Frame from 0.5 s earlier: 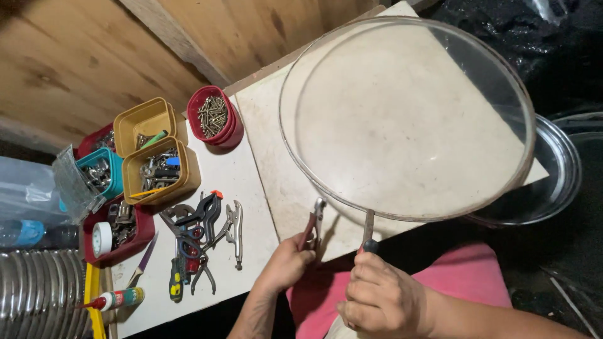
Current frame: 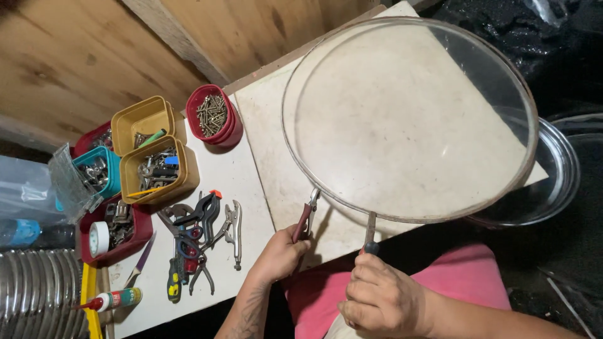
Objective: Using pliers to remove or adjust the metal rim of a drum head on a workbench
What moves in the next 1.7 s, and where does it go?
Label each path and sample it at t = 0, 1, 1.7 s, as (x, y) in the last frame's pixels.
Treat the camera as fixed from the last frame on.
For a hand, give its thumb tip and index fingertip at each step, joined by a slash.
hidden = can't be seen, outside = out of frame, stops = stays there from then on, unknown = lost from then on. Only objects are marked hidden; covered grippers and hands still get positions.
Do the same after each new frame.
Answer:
right hand: (345, 306)/(345, 305) (346, 296)/(349, 301) (340, 276)/(342, 282)

